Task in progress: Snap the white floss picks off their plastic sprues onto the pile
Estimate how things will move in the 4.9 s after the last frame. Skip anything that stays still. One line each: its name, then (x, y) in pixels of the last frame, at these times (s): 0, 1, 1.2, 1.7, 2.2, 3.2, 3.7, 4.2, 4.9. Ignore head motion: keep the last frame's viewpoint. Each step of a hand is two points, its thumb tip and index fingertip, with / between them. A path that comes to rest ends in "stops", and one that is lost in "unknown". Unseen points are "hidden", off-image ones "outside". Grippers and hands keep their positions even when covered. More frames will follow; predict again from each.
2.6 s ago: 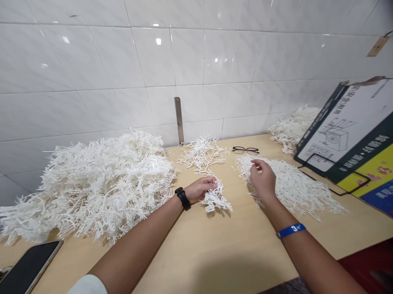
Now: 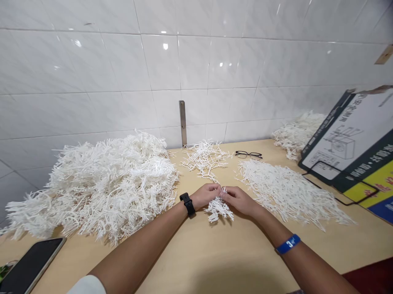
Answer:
white plastic sprue of floss picks: (219, 207) (221, 206) (220, 209) (221, 208) (222, 203) (221, 196) (224, 205) stops
right hand: (220, 194)/(226, 202) (223, 183)/(232, 196) (230, 177)/(235, 191) (240, 173)/(238, 175) (221, 192)/(227, 199) (253, 169)/(258, 183) (221, 193)/(225, 202) (251, 168)/(252, 181) (220, 194)/(231, 199)

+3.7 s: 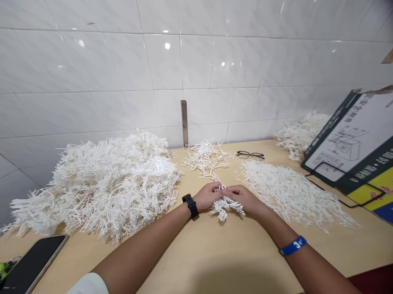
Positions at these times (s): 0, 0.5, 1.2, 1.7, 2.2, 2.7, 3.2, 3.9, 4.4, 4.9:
white plastic sprue of floss picks: (225, 205) (224, 203) (222, 204) (222, 202) (219, 200) (224, 198) (230, 198) (227, 191) (221, 196) (225, 201)
left hand: (228, 192)/(222, 195) (227, 190)/(223, 195) (226, 188)/(222, 192) (226, 190)/(223, 194) (225, 187)/(222, 190) (225, 187)/(221, 191) (228, 192)/(222, 196) (220, 178)/(225, 177) (218, 188)/(219, 181) (214, 191)/(215, 187)
right hand: (222, 193)/(226, 202) (252, 169)/(253, 181) (221, 194)/(233, 199) (242, 175)/(249, 185) (223, 196)/(233, 197) (228, 186)/(236, 197) (241, 180)/(244, 190) (239, 175)/(229, 181) (224, 195)/(220, 188) (242, 171)/(241, 184)

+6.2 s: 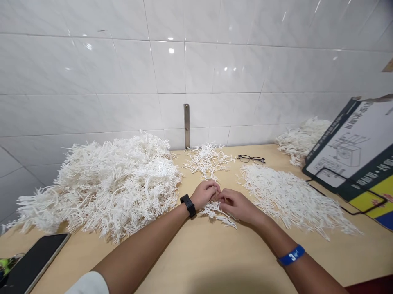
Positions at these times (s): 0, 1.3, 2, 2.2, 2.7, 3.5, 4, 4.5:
white plastic sprue of floss picks: (217, 212) (219, 210) (215, 205) (210, 195) (218, 206) (210, 198) (216, 204) (211, 201)
left hand: (217, 190)/(220, 192) (225, 191)/(218, 198) (218, 188)/(215, 192) (215, 183)/(214, 188) (221, 188)/(215, 193) (217, 184)/(212, 190) (220, 187)/(216, 191) (216, 184)/(208, 189)
right hand: (221, 204)/(217, 203) (221, 193)/(225, 201) (224, 194)/(227, 204) (224, 192)/(225, 203) (227, 186)/(235, 199) (230, 186)/(234, 197) (233, 180)/(243, 192) (232, 184)/(232, 181)

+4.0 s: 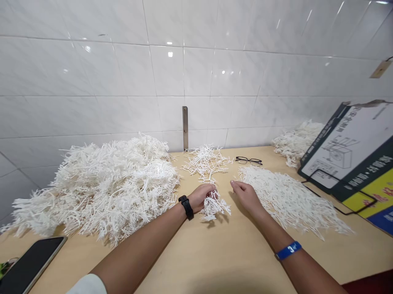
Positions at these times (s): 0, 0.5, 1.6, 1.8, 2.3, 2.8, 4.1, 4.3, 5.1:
white plastic sprue of floss picks: (214, 205) (209, 202) (214, 204) (214, 204) (217, 209) (214, 208) (214, 209) (212, 214) (214, 210)
left hand: (218, 189)/(214, 192) (214, 185)/(206, 191) (218, 184)/(214, 191) (218, 184)/(214, 190) (231, 202)/(225, 205) (224, 193)/(219, 201) (225, 196)/(218, 204) (225, 200)/(217, 208) (226, 195)/(219, 204)
right hand: (231, 181)/(241, 193) (230, 186)/(230, 183) (221, 200)/(226, 207) (221, 203)/(224, 210) (225, 190)/(226, 196) (222, 192)/(228, 202) (223, 188)/(233, 197) (234, 184)/(241, 192) (223, 189)/(230, 200)

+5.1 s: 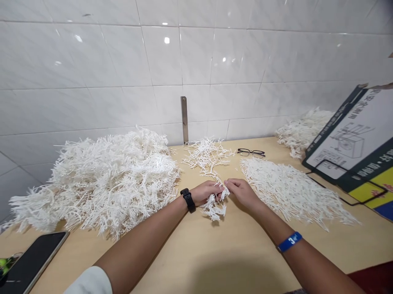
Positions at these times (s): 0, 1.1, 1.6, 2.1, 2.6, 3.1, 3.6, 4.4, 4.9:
white plastic sprue of floss picks: (216, 203) (217, 205) (216, 202) (218, 205) (216, 203) (217, 203) (218, 206) (211, 193) (208, 192)
left hand: (228, 188)/(221, 197) (228, 190)/(221, 196) (227, 189)/(220, 197) (229, 190)/(222, 198) (228, 189)/(221, 197) (228, 192)/(222, 197) (229, 192)/(222, 199) (217, 180)/(213, 187) (213, 178)/(210, 184)
right hand: (224, 182)/(232, 193) (225, 183)/(234, 193) (240, 174)/(253, 184) (226, 183)/(233, 193) (244, 172)/(248, 181) (220, 188)/(220, 190) (228, 184)/(231, 190) (212, 171)/(215, 183) (234, 162)/(237, 172)

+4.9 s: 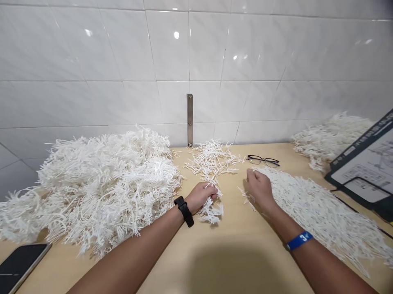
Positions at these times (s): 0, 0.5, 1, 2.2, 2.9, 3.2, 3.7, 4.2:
white plastic sprue of floss picks: (212, 208) (214, 206) (217, 207) (218, 203) (222, 206) (220, 204) (218, 203) (220, 206)
left hand: (218, 191)/(214, 198) (218, 187)/(215, 196) (220, 185)/(217, 194) (217, 185)/(214, 189) (220, 186)/(217, 192) (219, 186)/(215, 192) stops
right hand: (244, 173)/(247, 185) (233, 184)/(230, 177) (220, 189)/(221, 197) (221, 199)/(231, 203) (224, 186)/(231, 197) (220, 191)/(221, 200) (217, 195)/(228, 204) (219, 200)/(227, 212)

